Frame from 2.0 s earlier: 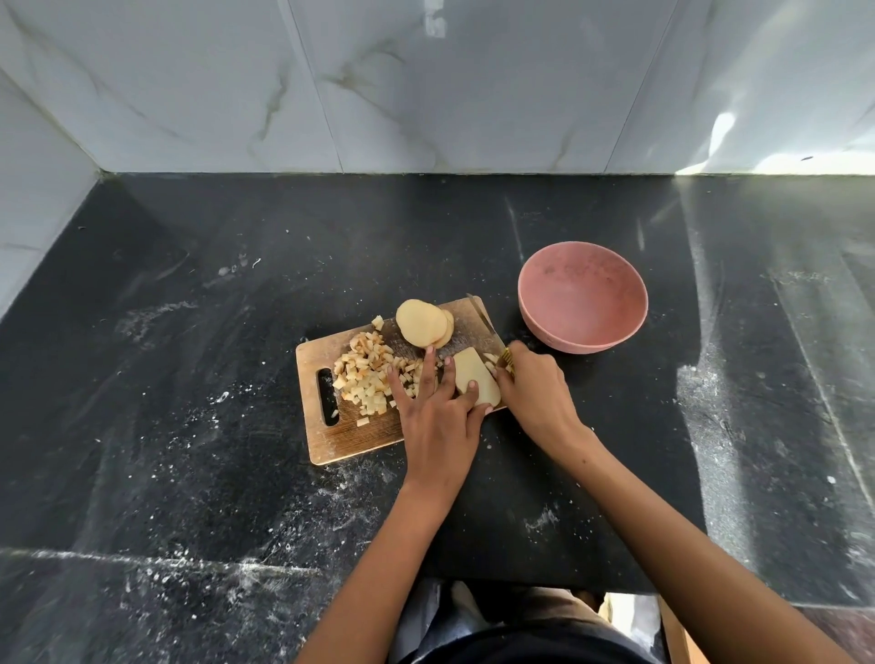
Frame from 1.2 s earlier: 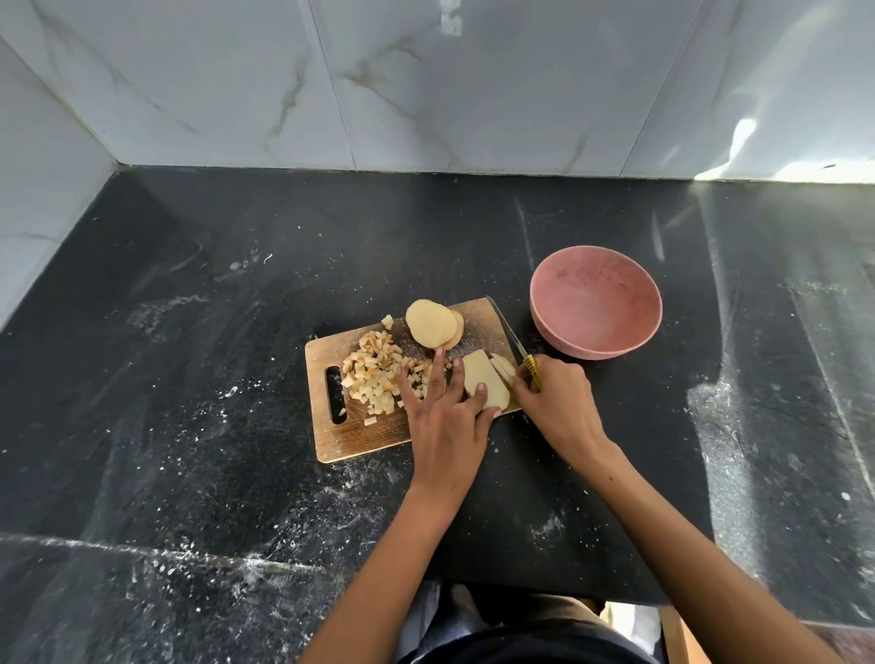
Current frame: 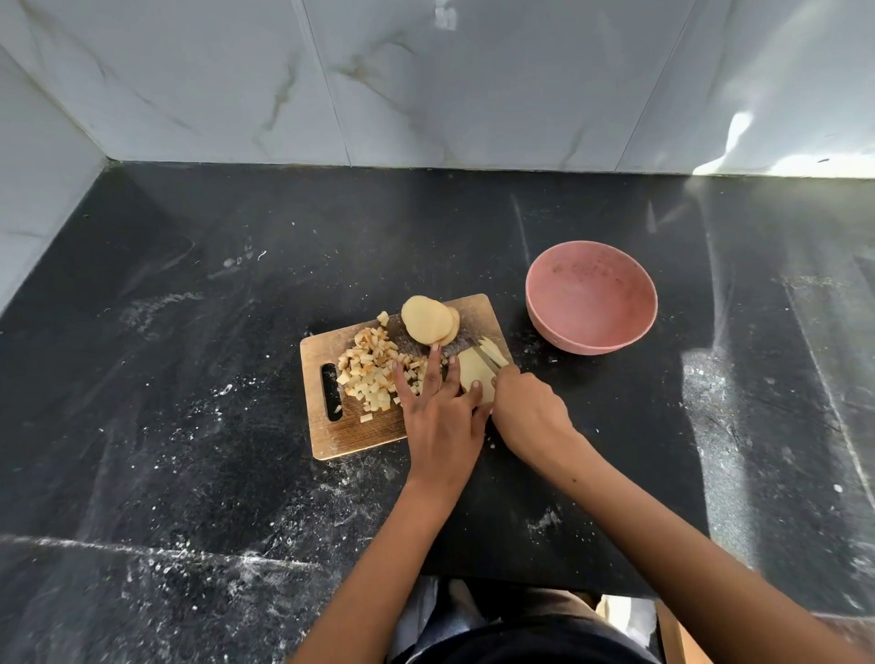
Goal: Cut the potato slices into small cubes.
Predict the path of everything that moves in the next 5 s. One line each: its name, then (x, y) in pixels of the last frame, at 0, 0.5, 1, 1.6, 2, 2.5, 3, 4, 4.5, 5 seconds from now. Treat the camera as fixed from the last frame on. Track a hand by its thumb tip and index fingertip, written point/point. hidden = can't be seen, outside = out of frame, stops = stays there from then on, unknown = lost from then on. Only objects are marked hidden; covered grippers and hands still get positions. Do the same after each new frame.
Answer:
small knife with yellow handle: (495, 367) (537, 435) (500, 376) (526, 433) (526, 426) (486, 377) (525, 443) (491, 379) (485, 378) (489, 388)
left hand: (476, 408)/(471, 396) (481, 408)/(472, 394) (476, 407)/(474, 397) (477, 407)/(476, 398) (475, 405)/(476, 395) (472, 398)/(472, 396) (473, 405)/(473, 398) (476, 396)/(468, 377) (472, 390)/(457, 366) (470, 389)/(457, 364)
right hand: (507, 393)/(510, 379) (541, 448)/(555, 467) (502, 392)/(507, 393) (527, 447)/(542, 464) (524, 438)/(540, 458) (498, 400)/(496, 395) (529, 459)/(541, 474) (500, 400)/(504, 399) (500, 400)/(500, 401) (507, 424)/(510, 391)

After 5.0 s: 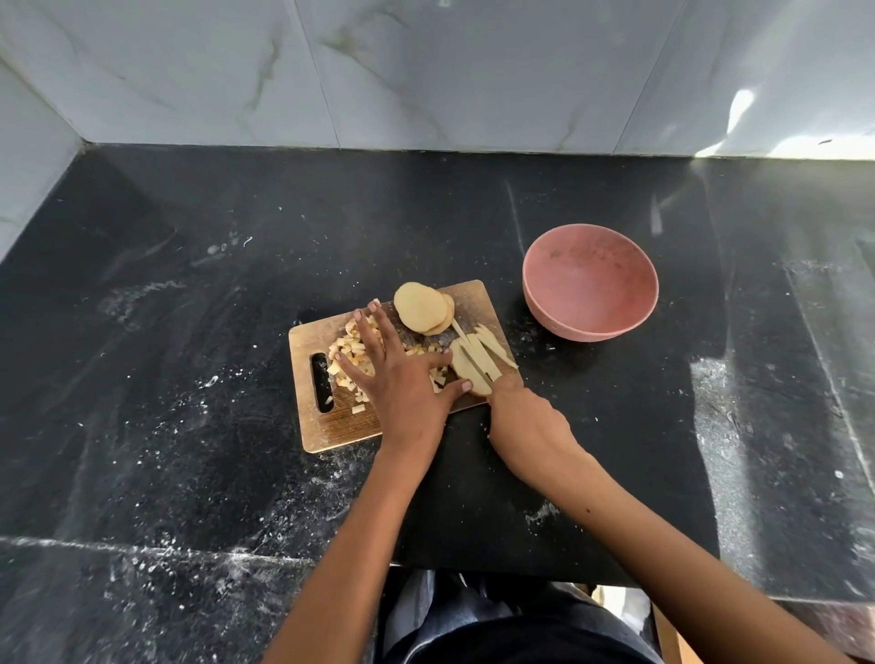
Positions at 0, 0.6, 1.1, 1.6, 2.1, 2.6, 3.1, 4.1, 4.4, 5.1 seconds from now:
small knife with yellow handle: (485, 376) (526, 414) (481, 369) (496, 395) (520, 408) (473, 374) (474, 378) (480, 392) (477, 387) (512, 431)
right hand: (504, 414)/(507, 380) (526, 427)/(538, 447) (487, 381)/(490, 393) (507, 420)/(512, 390) (523, 421)/(535, 442) (481, 393)/(483, 388) (489, 403)/(486, 391) (502, 420)/(497, 399) (495, 413)/(492, 398) (517, 456)/(524, 461)

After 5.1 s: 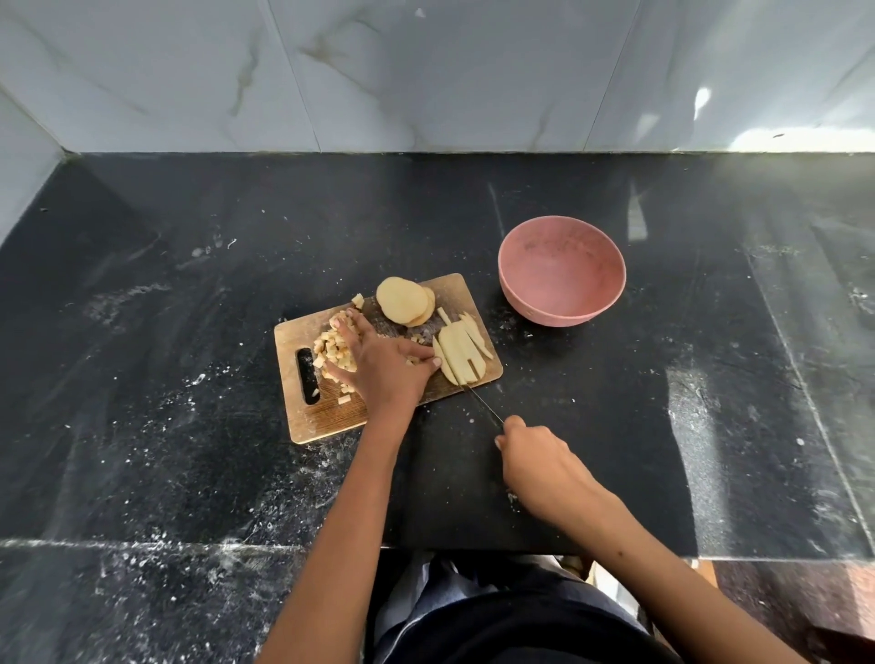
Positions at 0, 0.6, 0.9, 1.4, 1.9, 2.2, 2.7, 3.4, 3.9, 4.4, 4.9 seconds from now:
small knife with yellow handle: (492, 413) (527, 372) (544, 358) (537, 350) (506, 307) (504, 308) (500, 308) (502, 310) (504, 310) (498, 309) (486, 328)
left hand: (435, 360)/(431, 348) (443, 375)/(476, 339) (452, 374)/(495, 348) (475, 373)/(480, 340) (461, 356)/(446, 326) (399, 347)/(399, 342) (417, 336)/(415, 336) (405, 356)/(405, 352) (400, 346)/(398, 345) (413, 353)/(417, 348) (409, 399)/(406, 402)
right hand: (497, 436)/(505, 441) (519, 391)/(535, 403) (537, 379)/(558, 394) (527, 368)/(540, 380) (492, 339)/(500, 336) (505, 340)/(496, 334) (499, 340)/(489, 331) (499, 341)/(489, 332) (498, 340)/(489, 330) (497, 339)/(490, 330) (486, 352)/(482, 348)

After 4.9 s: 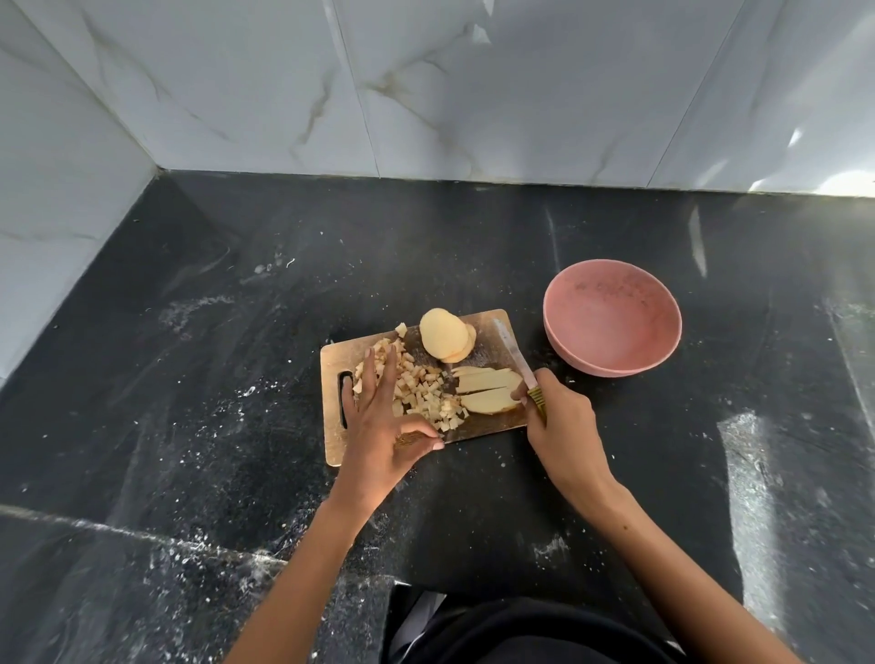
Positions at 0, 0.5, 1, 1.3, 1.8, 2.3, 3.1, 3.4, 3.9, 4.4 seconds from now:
small knife with yellow handle: (526, 374) (548, 394) (544, 400) (534, 399) (533, 413) (539, 430) (525, 425) (533, 437) (535, 444) (522, 409)
potato slices being cut: (488, 390) (488, 390) (502, 390) (505, 389) (506, 387) (502, 390) (499, 391) (500, 389) (500, 391) (492, 395)
left hand: (442, 437)/(438, 439) (435, 408)/(440, 395) (517, 416)/(508, 356) (510, 401)/(508, 363) (513, 394)/(507, 360) (507, 396)/(499, 364) (504, 396)/(496, 371) (502, 401)/(495, 378) (502, 401)/(494, 378) (496, 405)/(490, 377)
right hand: (524, 398)/(520, 394) (539, 415)/(546, 409) (545, 416)/(554, 429) (539, 415)/(544, 421) (544, 447)/(542, 436) (543, 452)/(553, 470) (532, 450)/(537, 446) (536, 458)/(545, 472) (538, 464)/(545, 478) (526, 425)/(531, 426)

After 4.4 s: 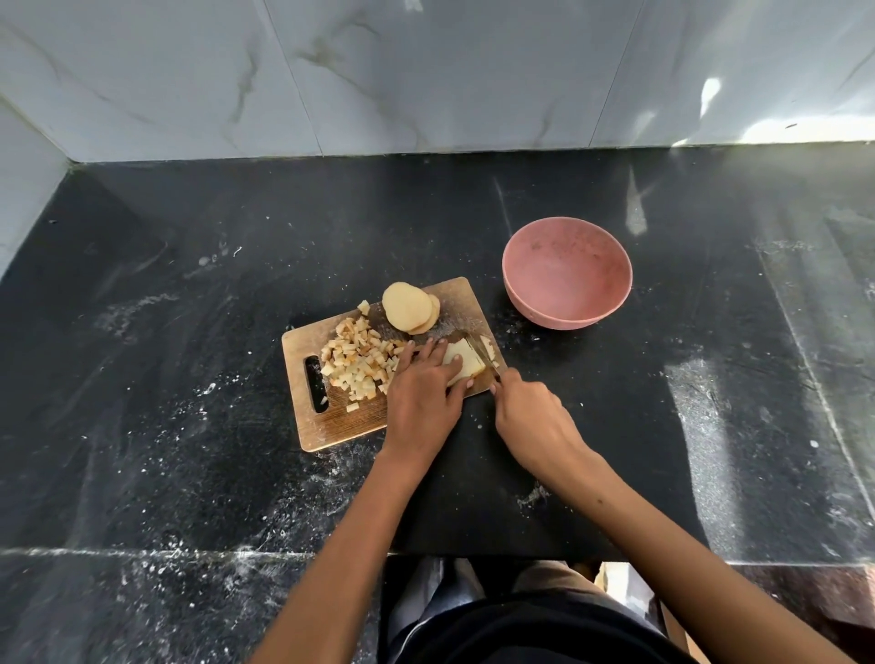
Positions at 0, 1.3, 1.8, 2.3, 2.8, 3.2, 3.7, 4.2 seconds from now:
small knife with yellow handle: (492, 370) (500, 392) (495, 374) (498, 398) (494, 376) (475, 364) (487, 393) (492, 398)
left hand: (467, 369)/(458, 343) (465, 366)/(456, 344) (466, 365)/(456, 342) (465, 365)/(453, 344) (462, 380)/(453, 364) (461, 371)/(456, 348) stops
right hand: (497, 384)/(502, 385) (509, 415)/(514, 425) (497, 386)/(506, 397) (515, 427)/(514, 429) (498, 389)/(508, 400) (485, 380)/(486, 382) (508, 425)/(506, 415) (501, 416)/(509, 428)

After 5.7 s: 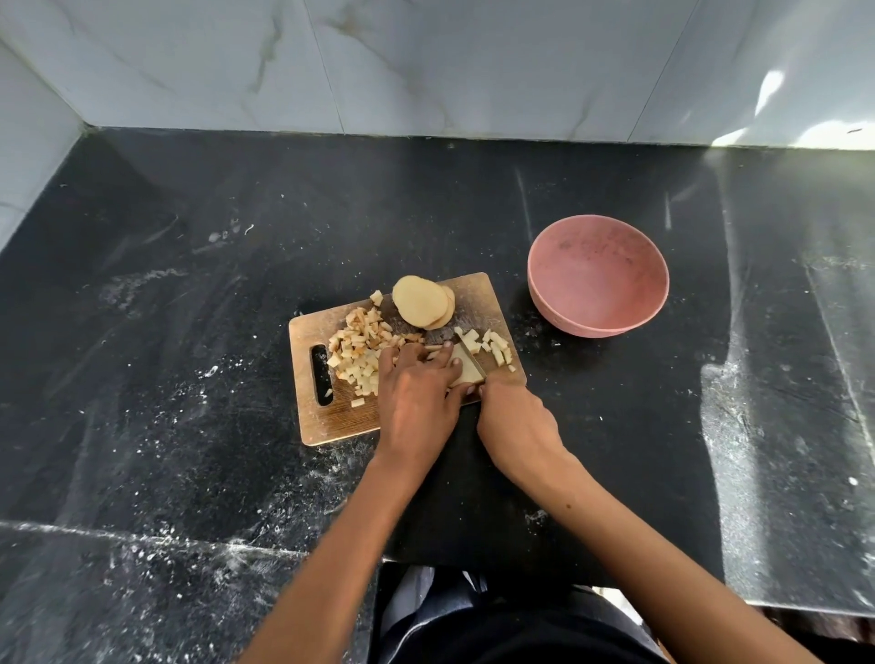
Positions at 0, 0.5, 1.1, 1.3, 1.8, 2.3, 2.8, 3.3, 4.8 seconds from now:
small knife with yellow handle: (477, 366) (502, 410) (504, 400) (499, 392) (489, 366) (486, 371) (492, 380) (501, 367) (502, 379)
right hand: (495, 401)/(493, 384) (517, 438)/(518, 445) (511, 422)/(521, 438) (502, 407)/(512, 423) (494, 383)/(500, 392) (491, 383)/(499, 387) (501, 398)/(509, 398) (502, 380)/(509, 392) (506, 395)/(517, 411)

